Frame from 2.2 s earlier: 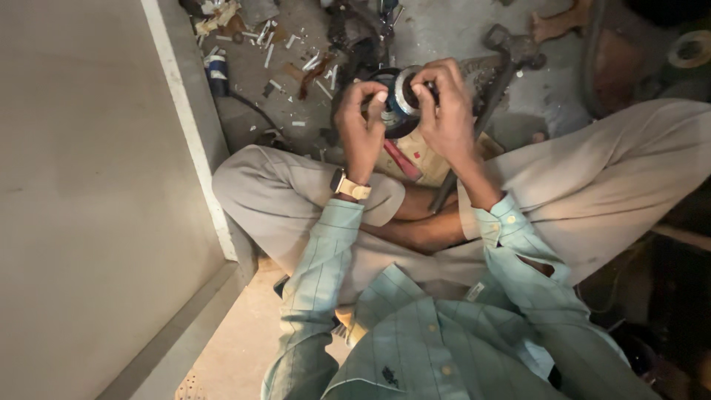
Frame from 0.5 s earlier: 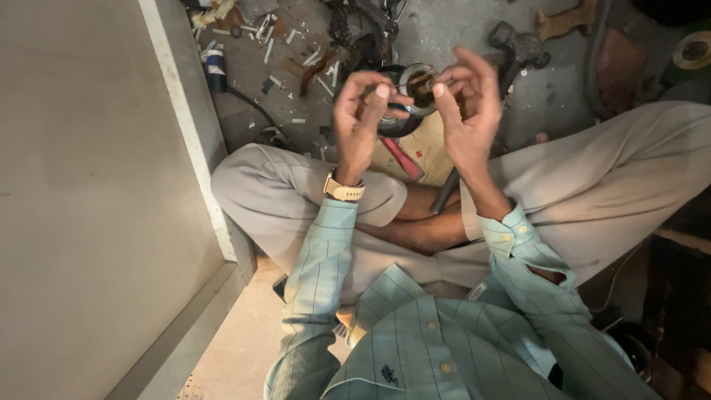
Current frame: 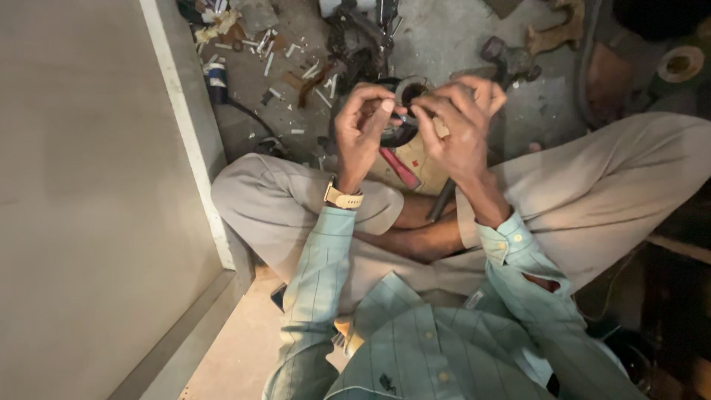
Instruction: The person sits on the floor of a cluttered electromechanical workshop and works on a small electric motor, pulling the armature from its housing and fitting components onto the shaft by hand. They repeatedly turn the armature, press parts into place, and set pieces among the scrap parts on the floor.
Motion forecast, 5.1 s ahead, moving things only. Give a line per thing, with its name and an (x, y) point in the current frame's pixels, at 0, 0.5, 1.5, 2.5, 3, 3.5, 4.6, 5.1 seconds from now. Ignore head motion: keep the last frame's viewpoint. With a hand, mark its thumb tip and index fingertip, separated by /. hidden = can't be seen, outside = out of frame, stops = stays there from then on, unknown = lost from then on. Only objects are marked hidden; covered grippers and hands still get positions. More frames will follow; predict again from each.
left hand: (389, 103)/(391, 95) (409, 106)/(399, 74) (391, 106)/(395, 98) (401, 106)/(406, 96) (375, 96)/(382, 88) (341, 88)/(344, 77) (388, 100)/(390, 95) (370, 92)/(372, 86)
right hand: (414, 110)/(416, 102) (417, 108)/(423, 102) (441, 108)/(440, 105) (419, 122)/(419, 119) (413, 130)/(413, 126) (437, 114)/(437, 112) (419, 119)/(423, 119) (402, 138)/(406, 127)

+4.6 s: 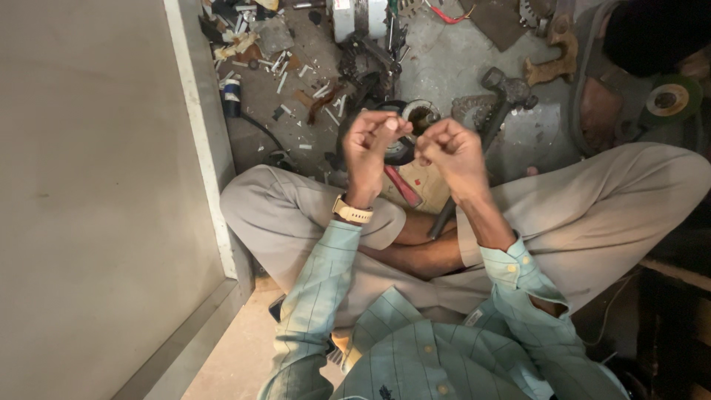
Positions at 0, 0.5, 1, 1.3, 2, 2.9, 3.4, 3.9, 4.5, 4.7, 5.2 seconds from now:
thin dark wire: hidden hidden (402, 129) (405, 128) (412, 126) (413, 137) (420, 140) (414, 140) (407, 139) stops
left hand: (393, 121)/(394, 116) (376, 113)/(378, 108) (390, 119)/(389, 113) (395, 122)/(396, 115) (400, 121)/(401, 106) (409, 129)/(411, 128) (417, 135)/(416, 134) (400, 126)/(399, 127) stops
right hand: (421, 141)/(425, 140) (405, 157)/(409, 147) (410, 138)/(411, 125) (410, 138)/(403, 135) (421, 132)/(417, 128) (416, 146)/(417, 137) (420, 147)/(422, 142) (416, 152)/(433, 125) (408, 151)/(420, 130) (405, 151)/(407, 137) (399, 154)/(396, 149)

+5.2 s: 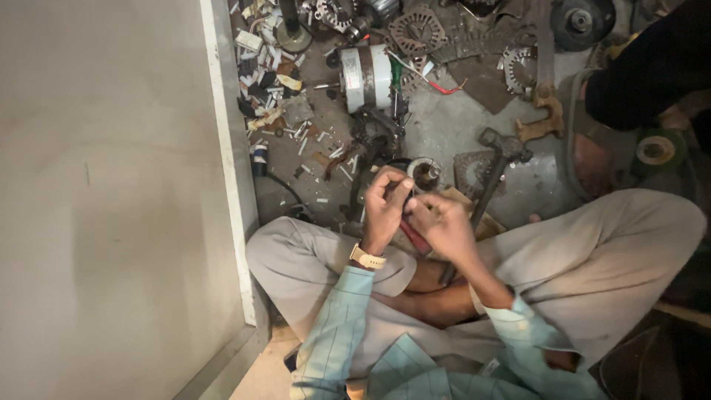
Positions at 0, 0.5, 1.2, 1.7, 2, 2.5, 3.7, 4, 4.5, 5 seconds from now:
thin dark wire: (412, 193) (407, 191) (411, 190) (414, 189) (404, 185) (416, 192) (404, 193) (402, 187) (398, 182) (407, 185)
left hand: (408, 181)/(407, 186) (399, 179)/(396, 184) (401, 179)/(396, 184) (402, 177)/(395, 183) (393, 171)/(388, 177) (401, 173)/(395, 176) (379, 165)/(378, 167) (385, 166)/(382, 169) (380, 163)/(380, 164) (387, 167)/(386, 168)
right hand: (409, 206)/(406, 201) (415, 205)/(419, 199) (414, 201)/(405, 212) (421, 207)/(431, 184) (411, 222)/(428, 188) (416, 221)/(416, 202) (417, 225)/(415, 217) (417, 215)/(429, 187) (420, 217)/(436, 190) (422, 203)/(425, 201)

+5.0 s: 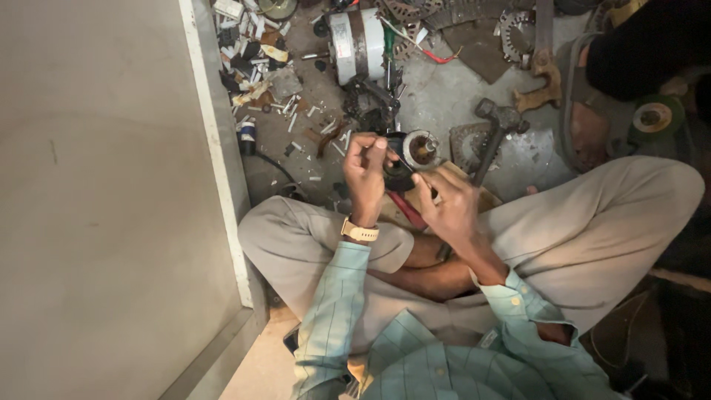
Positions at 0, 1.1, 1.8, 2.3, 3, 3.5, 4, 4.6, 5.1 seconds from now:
thin dark wire: (401, 161) (399, 163) (412, 165) (422, 167) (432, 168) hidden hidden hidden hidden
left hand: (381, 143)/(379, 144) (379, 141)/(379, 144) (370, 139)/(373, 140) (422, 155)/(422, 151) (429, 161)/(430, 158) (435, 186)/(434, 183) (438, 188)/(433, 178) stops
right hand: (418, 178)/(420, 177) (419, 198)/(434, 184) (427, 220)/(418, 235) (423, 175)/(423, 167) (436, 173)/(438, 164) (468, 186)/(440, 169) (456, 184)/(451, 170) (458, 182)/(452, 180) (456, 186)/(447, 195)

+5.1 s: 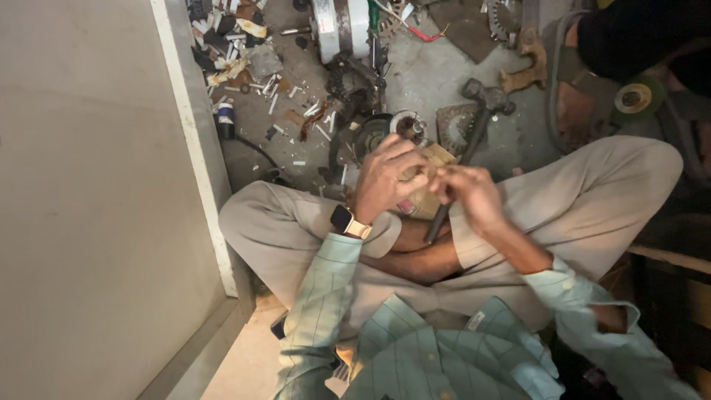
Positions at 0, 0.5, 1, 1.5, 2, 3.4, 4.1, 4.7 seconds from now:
left hand: (425, 175)/(422, 165) (421, 169)/(419, 160) (421, 169)/(419, 160) (425, 170)/(421, 161) (410, 162)/(408, 154) (432, 185)/(431, 177) (429, 179)/(429, 171) (447, 177)/(443, 172)
right hand: (442, 168)/(433, 178) (450, 169)/(450, 161) (452, 174)/(451, 163) (444, 184)/(454, 157) (492, 161)/(494, 158) (451, 169)/(444, 175) (444, 178)/(438, 168) (458, 177)/(457, 167)

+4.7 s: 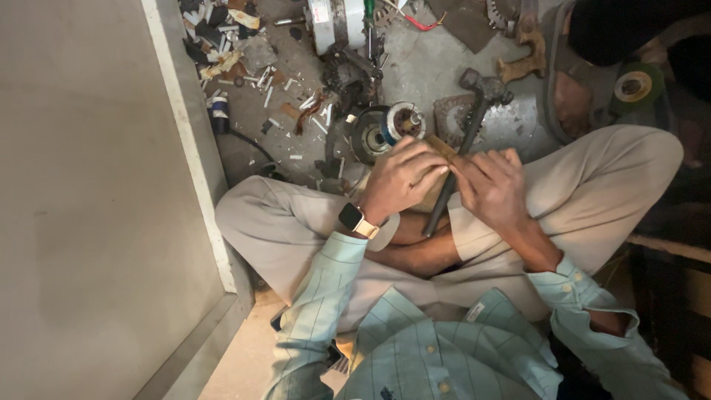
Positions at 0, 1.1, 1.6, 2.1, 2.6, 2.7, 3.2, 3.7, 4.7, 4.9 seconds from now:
left hand: (445, 170)/(441, 164) (435, 172)/(435, 162) (434, 169)/(433, 159) (413, 169)/(414, 157) (342, 145)/(343, 139) (339, 145)/(340, 140) (312, 169)/(307, 162) (378, 152)/(375, 140) (343, 160)/(343, 151) (345, 162)/(345, 153)
right hand: (456, 169)/(455, 159) (454, 194)/(488, 152) (445, 187)/(471, 166) (505, 138)/(509, 147) (478, 113)/(468, 124) (478, 114)/(465, 124) (382, 173)/(377, 164) (378, 170)/(371, 163) (399, 120)/(395, 118) (394, 124)/(392, 120)

